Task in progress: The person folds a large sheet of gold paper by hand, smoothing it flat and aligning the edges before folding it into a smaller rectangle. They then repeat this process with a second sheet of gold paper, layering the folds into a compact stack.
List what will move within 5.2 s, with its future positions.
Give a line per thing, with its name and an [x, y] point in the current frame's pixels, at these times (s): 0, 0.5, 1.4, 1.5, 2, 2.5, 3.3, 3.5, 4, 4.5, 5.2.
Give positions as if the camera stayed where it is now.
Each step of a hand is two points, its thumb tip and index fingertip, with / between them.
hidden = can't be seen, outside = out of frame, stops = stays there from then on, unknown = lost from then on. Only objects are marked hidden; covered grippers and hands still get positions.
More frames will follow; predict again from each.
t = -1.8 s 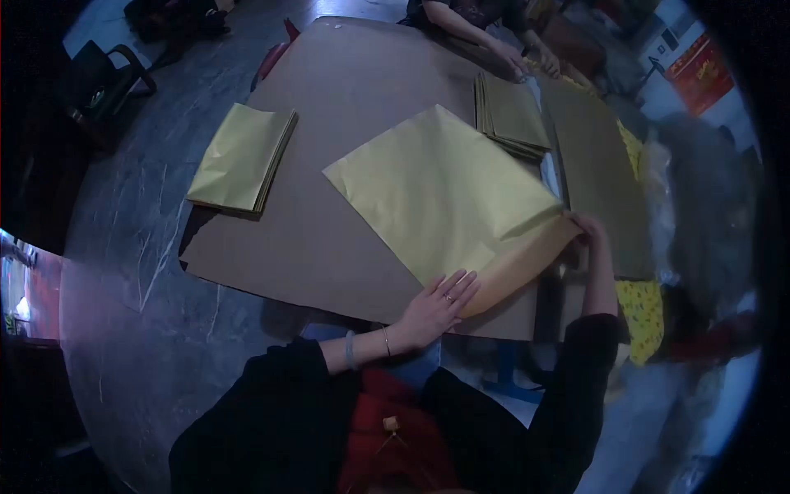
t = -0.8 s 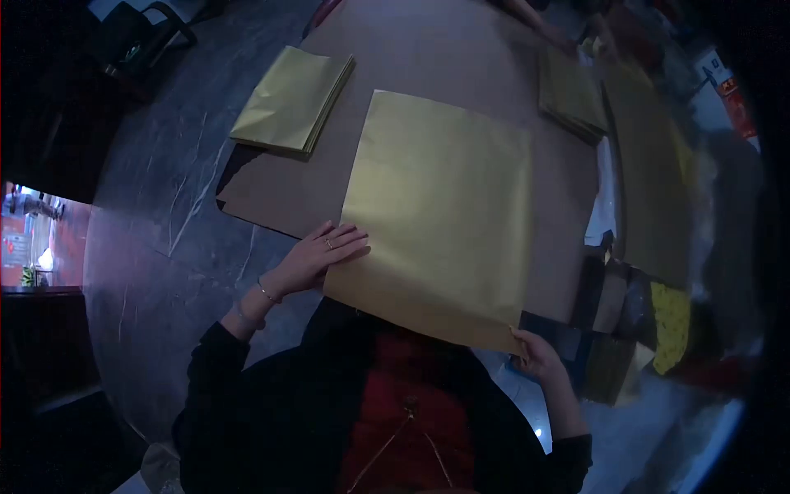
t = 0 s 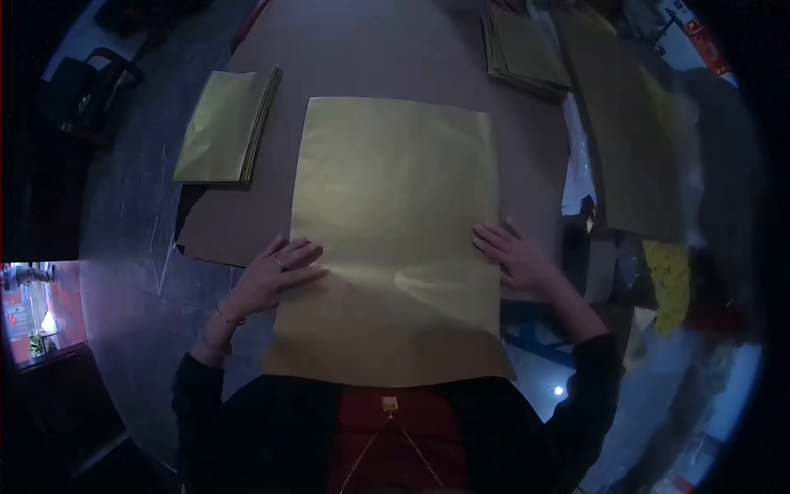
gold paper sheet: [395, 235] [391, 242] [397, 177] [398, 175] [398, 176] [399, 174] [403, 176] [400, 175] [399, 175] [397, 175] [403, 178]
left hand: [298, 287]/[317, 264] [303, 265]/[324, 241] [311, 203]/[293, 191] [314, 204]/[294, 190] [318, 198]/[298, 187] [317, 197]/[296, 182] [383, 204]/[371, 163] stops
right hand: [495, 268]/[476, 239] [482, 290]/[466, 275] [499, 207]/[506, 205] [499, 208]/[505, 207] [500, 212]/[505, 221] stops

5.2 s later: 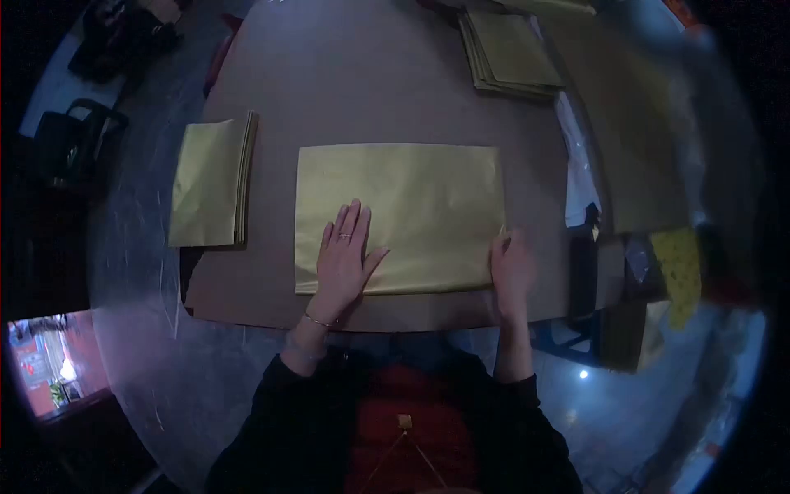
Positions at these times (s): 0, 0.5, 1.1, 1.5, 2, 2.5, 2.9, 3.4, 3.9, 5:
right hand: [500, 238]/[507, 244] [499, 236]/[506, 241] [505, 243]/[517, 237] [398, 220]/[398, 186] [471, 188]/[484, 162] [470, 187]/[485, 159] [468, 186]/[486, 157] [468, 187]/[488, 158] [468, 186]/[487, 159] [475, 180]/[486, 149]

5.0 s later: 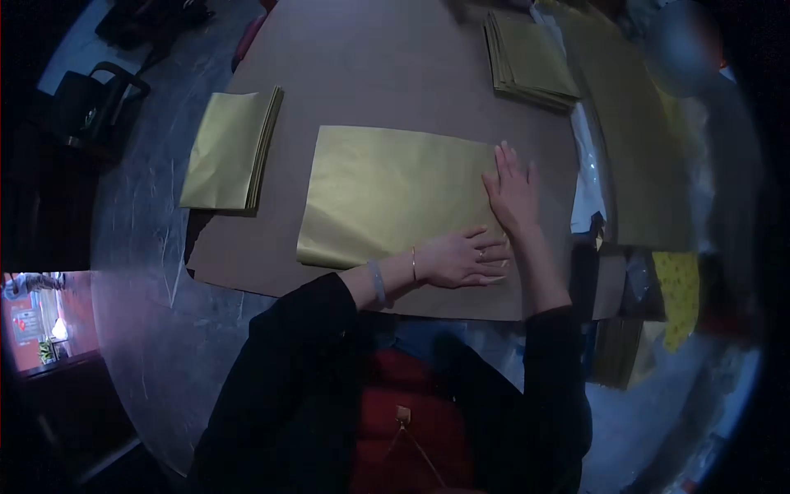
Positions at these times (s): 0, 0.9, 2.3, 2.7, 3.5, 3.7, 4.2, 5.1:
left hand: [487, 285]/[505, 273] [446, 187]/[446, 158] stops
right hand: [486, 176]/[500, 148] [493, 169]/[500, 145] [515, 267]/[506, 281] [514, 267]/[502, 281] [512, 273]/[506, 290] [508, 272]/[504, 290] [505, 273]/[503, 292] [505, 271]/[505, 285]

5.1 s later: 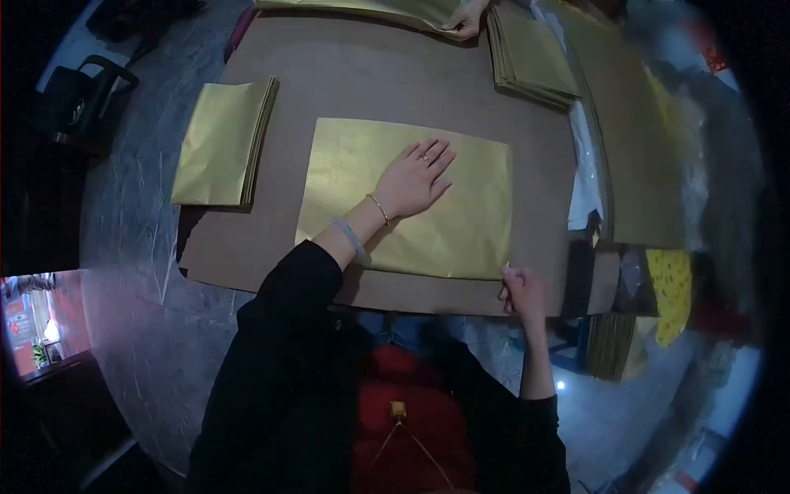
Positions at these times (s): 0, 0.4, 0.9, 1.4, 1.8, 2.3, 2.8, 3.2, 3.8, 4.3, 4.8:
left hand: [448, 181]/[452, 151] [448, 182]/[451, 151] [448, 182]/[451, 150] [447, 181]/[450, 150] [447, 182]/[450, 150] [446, 181]/[448, 150] [454, 193]/[462, 166] [480, 241]/[470, 203] [365, 244]/[335, 208] [353, 243]/[322, 210] [354, 244]/[321, 209]
right hand: [505, 267]/[503, 281] [510, 226]/[514, 225] [487, 181]/[498, 158] [486, 181]/[504, 155] [485, 177]/[504, 154] [480, 176]/[493, 147] [481, 172]/[497, 149] stops

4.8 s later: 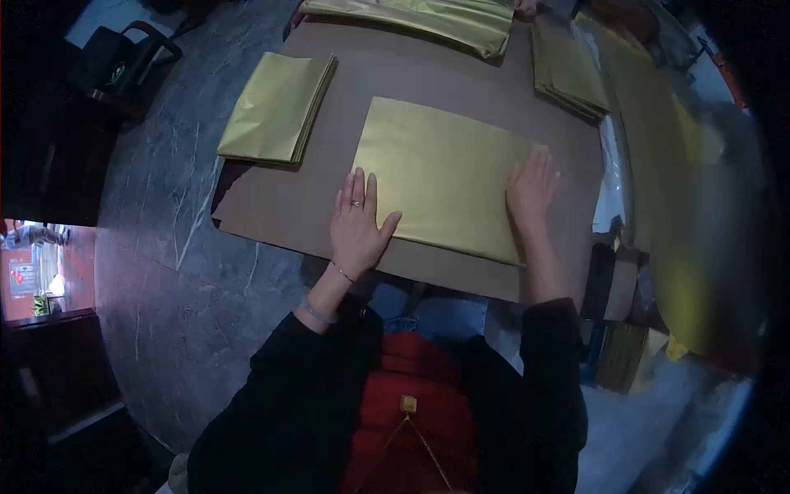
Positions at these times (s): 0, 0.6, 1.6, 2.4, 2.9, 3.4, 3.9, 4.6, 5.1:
gold paper sheet: [447, 178] [456, 182] [455, 182] [446, 185] [476, 216] [456, 209] [453, 208] [454, 213] [438, 185]
left hand: [396, 214]/[370, 176] [397, 214]/[372, 174] [396, 216]/[370, 177] [408, 224]/[395, 187] [457, 259]/[464, 223] [417, 245]/[427, 210] [371, 287]/[368, 290] [395, 293]/[394, 303] [383, 272]/[393, 288]
right hand: [516, 165]/[536, 149] [434, 203]/[450, 173] [541, 164]/[551, 146] [533, 151]/[541, 151] [558, 266]/[554, 264] [537, 285]/[546, 271] [436, 157]/[435, 150] [405, 114]/[423, 113] [382, 128]/[377, 111]

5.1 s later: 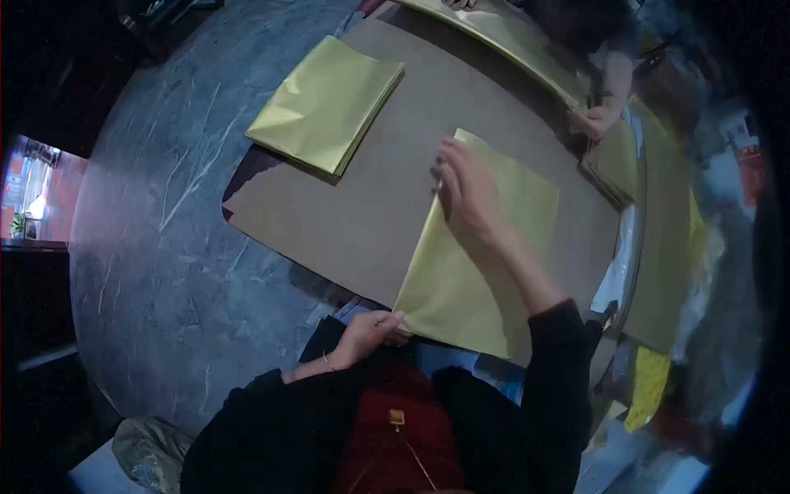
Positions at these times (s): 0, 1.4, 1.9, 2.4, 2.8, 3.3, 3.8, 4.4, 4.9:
left hand: [401, 314]/[405, 329] [400, 311]/[403, 327] [399, 311]/[401, 327] [398, 309]/[401, 328] [400, 307]/[399, 331] [397, 308]/[397, 326] [395, 309]/[402, 323] [383, 298]/[374, 292] [422, 257]/[446, 227]
right hand: [444, 171]/[443, 150] [403, 264]/[389, 221] [450, 170]/[444, 143] [421, 253]/[410, 216] [487, 209]/[483, 180] [470, 266]/[466, 232] [545, 298]/[551, 259] [510, 308]/[509, 282] [516, 309]/[512, 284]

